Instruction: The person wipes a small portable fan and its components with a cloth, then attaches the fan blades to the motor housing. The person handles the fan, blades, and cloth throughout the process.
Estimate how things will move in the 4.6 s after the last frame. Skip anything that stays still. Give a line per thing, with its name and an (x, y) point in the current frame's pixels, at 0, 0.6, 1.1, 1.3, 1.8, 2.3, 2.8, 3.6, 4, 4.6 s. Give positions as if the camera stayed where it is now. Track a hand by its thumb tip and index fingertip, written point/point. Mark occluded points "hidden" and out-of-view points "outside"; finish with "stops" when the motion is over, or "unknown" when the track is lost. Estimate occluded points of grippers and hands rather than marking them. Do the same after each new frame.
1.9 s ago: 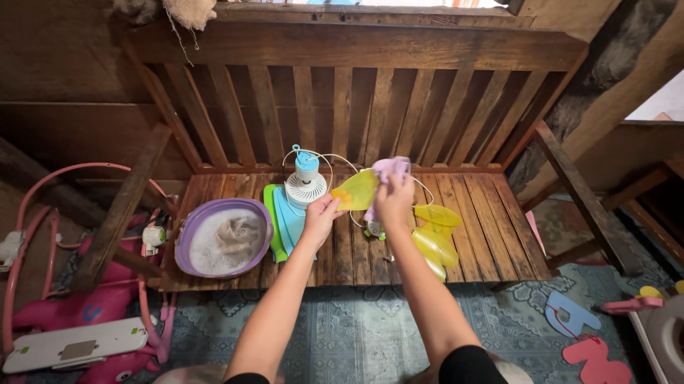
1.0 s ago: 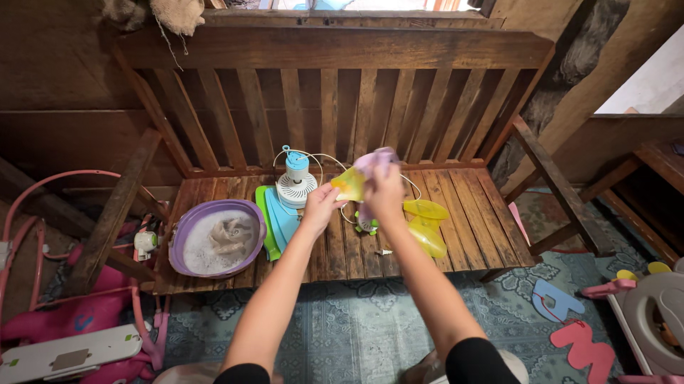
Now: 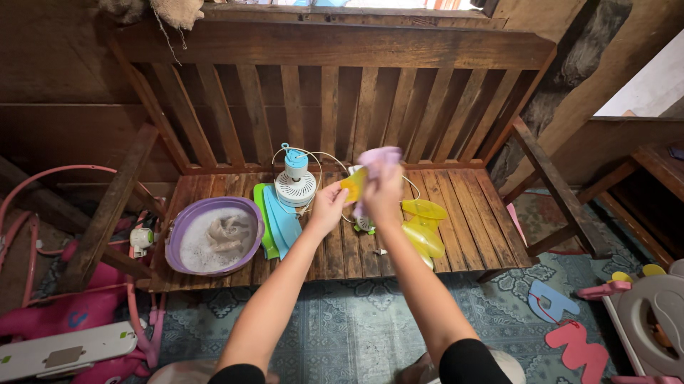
lilac cloth: (379, 160) (409, 176) (392, 153) (371, 161) (367, 161) (364, 164) (401, 162) (425, 227) (423, 221) (415, 236)
green and white clip fan body: (362, 221) (362, 221) (362, 221) (362, 221) (362, 221) (362, 221) (362, 221) (376, 205) (383, 194) (386, 184)
yellow fan blade: (355, 183) (371, 180) (362, 183) (360, 183) (387, 173) (388, 172) (376, 176) (424, 212) (415, 214) (426, 218)
left hand: (347, 190)/(353, 182) (341, 185)/(349, 177) (344, 191)/(349, 182) (346, 189)/(352, 181) (346, 188)/(354, 181) (349, 185)/(356, 180) (343, 190)/(349, 184) (369, 226)/(359, 218) (380, 233)/(376, 207) (380, 209)/(370, 192)
right hand: (375, 182)/(377, 167) (401, 170)/(400, 163) (382, 163)/(381, 157) (360, 176)/(362, 166) (358, 175)/(361, 167) (355, 176)/(360, 167) (414, 162)/(398, 154) (426, 207)/(427, 210) (421, 207)/(425, 209) (406, 233)/(423, 231)

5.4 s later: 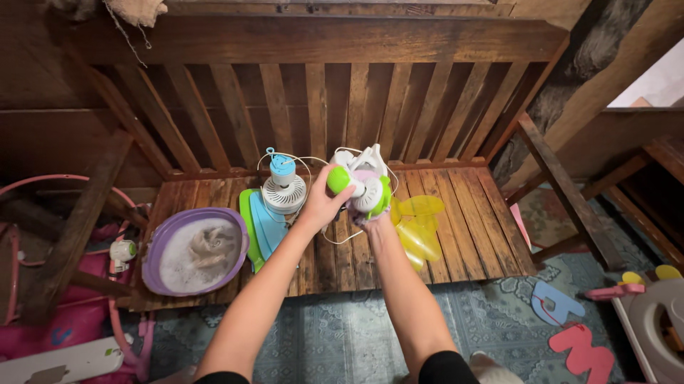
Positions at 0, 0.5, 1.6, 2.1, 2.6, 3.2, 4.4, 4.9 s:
lilac cloth: (369, 192) (356, 171) (388, 173) (355, 175) (377, 187) (414, 125) (362, 187) (367, 220)
green and white clip fan body: (359, 186) (333, 190) (347, 184) (318, 203) (333, 199) (329, 197) (312, 190) (307, 161)
left hand: (352, 190)/(342, 169) (339, 184)/(330, 170) (325, 177)/(335, 174) (319, 185)/(316, 177) (317, 178)/(319, 174) (334, 190)/(326, 194) (329, 197)/(326, 193) (318, 170)/(300, 162)
right hand: (368, 165)/(354, 162) (343, 185)/(352, 168) (408, 162)/(383, 148) (360, 157)/(353, 153) (373, 159)/(364, 161) (410, 127)/(412, 124) (352, 171)/(342, 174) (365, 208)/(363, 210)

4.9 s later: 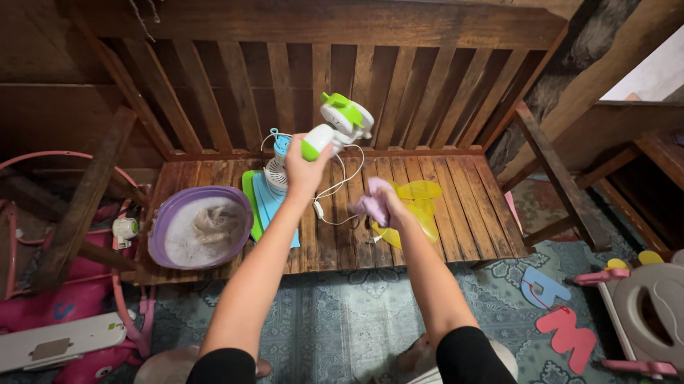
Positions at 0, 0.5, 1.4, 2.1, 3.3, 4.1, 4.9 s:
green and white clip fan body: (336, 126) (342, 161) (350, 196) (334, 191) (339, 168) (345, 167) (344, 169)
yellow fan blade: (418, 209) (418, 209) (398, 187) (364, 191) (389, 103) (384, 99) (367, 99)
left hand: (332, 147)/(314, 138) (339, 166)/(323, 157) (344, 199)/(341, 180) (349, 186)/(345, 188) (327, 147)/(346, 153) (332, 147)/(355, 153) (329, 148)/(352, 155)
right hand: (371, 189)/(369, 191) (384, 222)/(386, 213) (406, 187)/(395, 188) (373, 187)/(367, 184) (400, 107)/(391, 111) (396, 103)/(386, 108) (378, 105)/(369, 111)

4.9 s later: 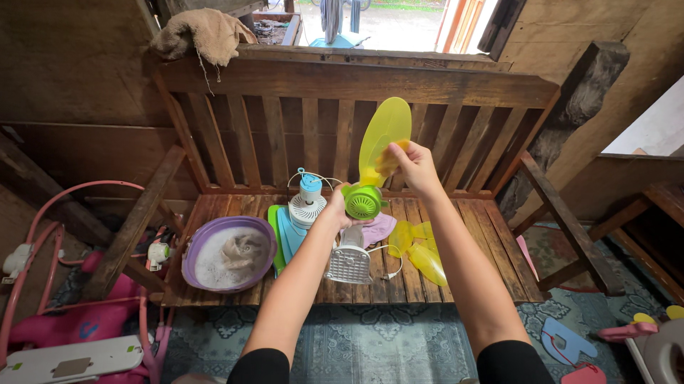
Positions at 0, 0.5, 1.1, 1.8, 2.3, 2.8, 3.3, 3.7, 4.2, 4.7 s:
green and white clip fan body: (361, 203) (358, 204) (365, 198) (362, 182) (372, 197) (376, 192) (370, 197) (363, 204) stops
yellow fan blade: (385, 141) (373, 145) (377, 135) (329, 116) (340, 151) (319, 159) (311, 184) (309, 192) (310, 192) (316, 176)
yellow fan blade: (427, 265) (427, 265) (427, 265) (427, 265) (427, 265) (427, 265) (427, 265) (430, 257) (432, 257) (427, 163)
left hand: (348, 183)/(369, 190) (345, 184)/(364, 188) (349, 179)/(375, 184) (344, 165)/(380, 168) (358, 188)/(378, 189) (367, 183)/(370, 180) (357, 186)/(370, 189) (353, 194)/(367, 198) stops
right hand: (393, 147)/(385, 151) (382, 158)/(377, 152) (376, 158)/(373, 157) (409, 154)/(407, 146) (382, 166)/(381, 157) (379, 159)/(381, 150) (426, 200)/(429, 199) (428, 268)/(446, 261) (435, 267)/(440, 267) (446, 159)/(447, 150)

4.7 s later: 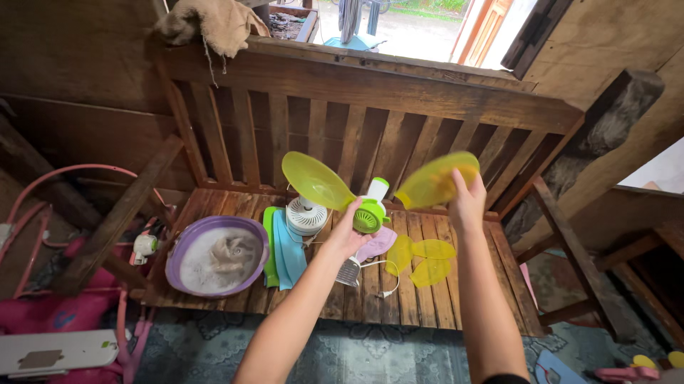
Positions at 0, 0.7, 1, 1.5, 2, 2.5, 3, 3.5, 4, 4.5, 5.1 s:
green and white clip fan body: (368, 217) (367, 214) (369, 212) (373, 212) (374, 216) (375, 221) (374, 220) (376, 215) (374, 196) (371, 193) (368, 204)
yellow fan blade: (317, 180) (317, 175) (320, 172) (325, 169) (330, 172) (333, 175) (330, 175) (327, 178) (319, 192) (320, 198) (315, 207)
yellow fan blade: (436, 180) (402, 168) (404, 163) (410, 164) (410, 166) (407, 172) (405, 174) (386, 161) (340, 142) (330, 149) (345, 152)
left hand: (357, 201)/(365, 203) (353, 194)/(370, 203) (355, 189)/(371, 199) (359, 188)/(375, 196) (362, 191)/(378, 202) (364, 195)/(379, 205) (364, 196)/(378, 204) (361, 195)/(383, 202) (350, 184)/(382, 186) (340, 186)/(374, 199) (358, 193)/(363, 191)
right hand: (456, 173)/(458, 163) (405, 170)/(404, 164) (410, 160)/(410, 155) (410, 161)/(408, 156) (407, 167)/(404, 162) (400, 177)/(401, 172) (397, 180)/(397, 177) (396, 179)/(394, 171) (371, 209)/(387, 182) (371, 204)/(384, 179) (374, 207)/(377, 197)

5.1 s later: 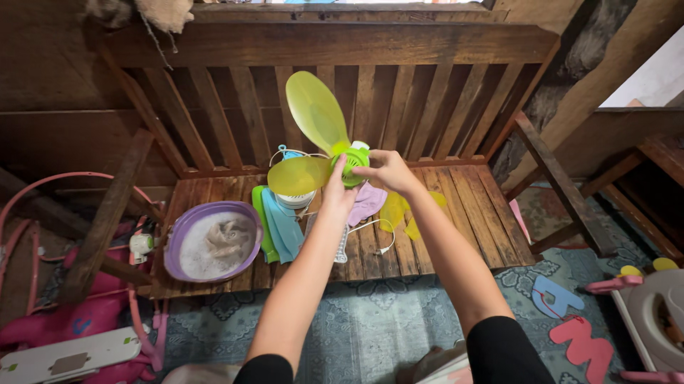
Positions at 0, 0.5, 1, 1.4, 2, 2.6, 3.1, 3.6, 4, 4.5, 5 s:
green and white clip fan body: (352, 165) (357, 178) (360, 182) (363, 177) (358, 175) (348, 175) (351, 177) (353, 176) (352, 177) (348, 164) (358, 155)
yellow fan blade: (299, 176) (311, 186) (313, 180) (315, 174) (306, 181) (298, 189) (302, 192) (307, 194) (307, 193) (318, 198) (331, 188)
yellow fan blade: (317, 112) (326, 131) (340, 131) (346, 124) (331, 121) (318, 127) (323, 132) (327, 134) (328, 134) (302, 139) (309, 141)
yellow fan blade: (414, 228) (414, 228) (430, 211) (450, 212) (418, 126) (391, 129) (397, 125) (393, 123) (392, 126) (352, 99) (349, 91)
left hand: (341, 156)/(346, 154) (346, 170)/(351, 171) (355, 181)/(358, 176) (358, 176)/(362, 171) (353, 172)/(356, 166) (340, 171)/(345, 169) (343, 172)/(350, 170) (346, 171)/(351, 170) (347, 172)/(352, 172) (337, 163)/(355, 160) (366, 174)/(373, 183)
right hand: (358, 167)/(359, 157) (424, 208)/(436, 202) (418, 223)/(437, 221) (440, 215)/(452, 216) (395, 145)/(399, 142) (376, 148)/(382, 143) (377, 149)/(384, 143) (374, 151)/(383, 143) (373, 155)/(380, 146) (356, 166)/(368, 153) (364, 154)/(363, 149)

